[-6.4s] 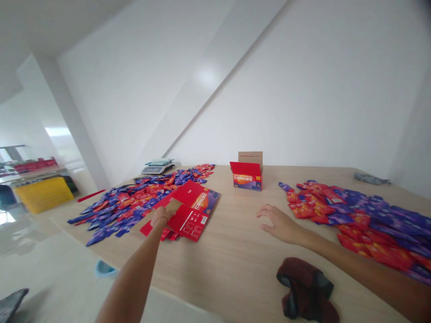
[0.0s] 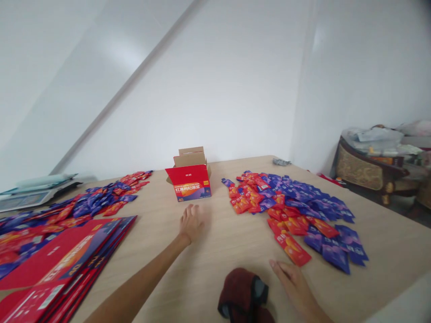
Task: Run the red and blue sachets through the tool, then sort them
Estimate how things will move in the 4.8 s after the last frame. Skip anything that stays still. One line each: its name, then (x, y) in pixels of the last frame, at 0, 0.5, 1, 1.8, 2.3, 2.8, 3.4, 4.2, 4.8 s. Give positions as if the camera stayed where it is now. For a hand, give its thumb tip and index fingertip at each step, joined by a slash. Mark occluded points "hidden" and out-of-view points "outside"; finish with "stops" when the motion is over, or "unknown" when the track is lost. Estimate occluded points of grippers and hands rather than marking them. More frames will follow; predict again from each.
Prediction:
dark red and black cloth: (242, 294) (233, 300) (309, 298) (310, 303) (308, 302) (308, 302) (309, 301) stops
red sachet: (294, 250) (294, 250) (294, 250) (294, 250) (294, 250) (294, 250) (294, 250) (298, 252) (240, 261)
left hand: (201, 223)/(198, 207) (208, 294)/(209, 268) (218, 293)/(230, 271) (295, 246)/(299, 238) (288, 248)/(289, 239) (299, 255)/(296, 244) (227, 282)/(239, 267) (296, 252)/(296, 246) (242, 260)/(237, 259)
right hand: (271, 262)/(283, 281) outside/(229, 296) (320, 313)/(305, 291) (327, 321)/(309, 299) (326, 321)/(309, 300) (324, 320)/(306, 297) (321, 315)/(306, 294) (322, 315)/(308, 299) (320, 313)/(306, 293)

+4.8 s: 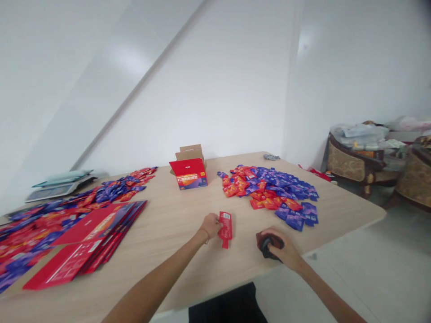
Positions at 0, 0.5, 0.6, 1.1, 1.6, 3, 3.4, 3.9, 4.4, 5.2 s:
dark red and black cloth: (269, 245) (242, 233) (228, 232) (197, 252) (202, 245) (191, 269) (196, 248) (223, 228) (257, 226) (257, 226)
red sachet: (226, 228) (204, 245) (201, 248) (194, 262) (196, 258) (192, 281) (197, 268) (199, 261) (205, 252) (180, 225)
left hand: (225, 224)/(222, 225) (196, 257)/(200, 245) (190, 271)/(196, 257) (197, 302)/(195, 271) (196, 302)/(196, 271) (190, 310)/(194, 289) (189, 311)/(194, 290) (190, 309)/(195, 286) (201, 262)/(203, 241) (179, 220)/(191, 217)
right hand: (269, 246)/(263, 237) (243, 239)/(238, 224) (231, 237)/(225, 224) (198, 251)/(194, 248) (203, 246)/(198, 244) (192, 270)/(189, 264) (196, 254)/(191, 249) (224, 227)/(221, 221) (255, 223)/(255, 217) (255, 223)/(255, 217)

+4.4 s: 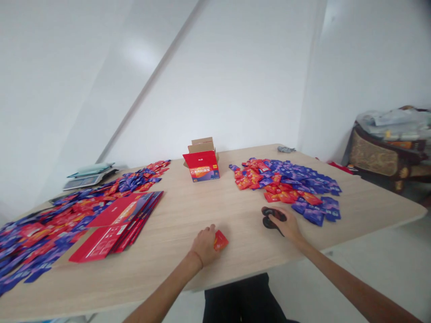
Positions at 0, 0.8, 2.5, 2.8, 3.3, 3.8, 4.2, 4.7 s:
dark red and black cloth: (272, 218) (272, 218) (270, 215) (272, 216) (266, 214) (210, 242) (212, 226) (224, 208)
red sachet: (220, 240) (195, 214) (193, 211) stops
blue sachet: hidden hidden (267, 174) (265, 175) (211, 230) (207, 230) (210, 241) (213, 254)
left hand: (216, 249)/(217, 229) (194, 210)/(206, 207) (270, 185)/(267, 180) (259, 175)/(259, 176) (207, 225)/(206, 230) (216, 274)/(222, 260) (213, 272)/(222, 259) (219, 295)/(223, 284)
right hand: (270, 215)/(270, 210) (270, 215)/(270, 210) (270, 214)/(268, 207) (270, 214)/(268, 208) (264, 215)/(264, 210) (212, 244)/(204, 240) (213, 231)/(208, 228) (223, 207)/(220, 203)

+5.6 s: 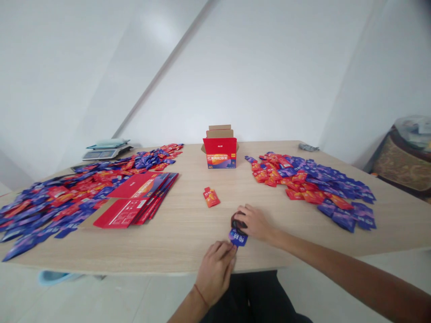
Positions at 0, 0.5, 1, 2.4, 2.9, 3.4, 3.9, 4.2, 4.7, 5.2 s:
dark red and black cloth: (238, 223) (239, 223) (280, 203) (282, 203) (281, 202) (282, 204) (283, 204) (283, 204) (282, 204) (235, 237)
blue sachet: (238, 237) (238, 236) (246, 223) (219, 192) (219, 192) (219, 192) (217, 194) (213, 193) stops
red sachet: hidden hidden hidden (260, 175) (262, 173) (238, 208) (234, 224) (234, 224) (234, 224) (231, 218)
left hand: (233, 260)/(243, 248) (233, 261)/(243, 248) (250, 233)/(243, 218) (259, 182)/(264, 178) (265, 172)/(262, 170) (239, 194)/(238, 195) (219, 207)/(227, 202) (220, 198)/(218, 188) (247, 262)/(251, 252) (242, 268)/(247, 252)
right hand: (240, 225)/(235, 221) (240, 227)/(236, 222) (279, 199)/(279, 196) (281, 198)/(280, 193) (281, 197)/(279, 193) (281, 198)/(280, 195) (281, 199)/(281, 195) (282, 200)/(282, 196) (281, 201)/(280, 196) (236, 240)/(229, 233)

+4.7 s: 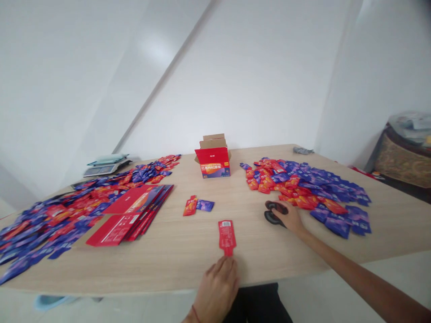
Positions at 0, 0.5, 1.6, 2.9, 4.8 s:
dark red and black cloth: (275, 213) (224, 251) (240, 227) (230, 241) (294, 222)
red sachet: (227, 236) (224, 230) (235, 237) (230, 256) (210, 213)
left hand: (236, 278)/(241, 267) (231, 285)/(236, 267) (234, 270)/(240, 252) (225, 276)/(232, 274) (213, 212)/(225, 207)
right hand: (273, 210)/(273, 204) (225, 255)/(218, 246) (239, 228)/(233, 219) (229, 242)/(224, 234) (292, 215)/(290, 210)

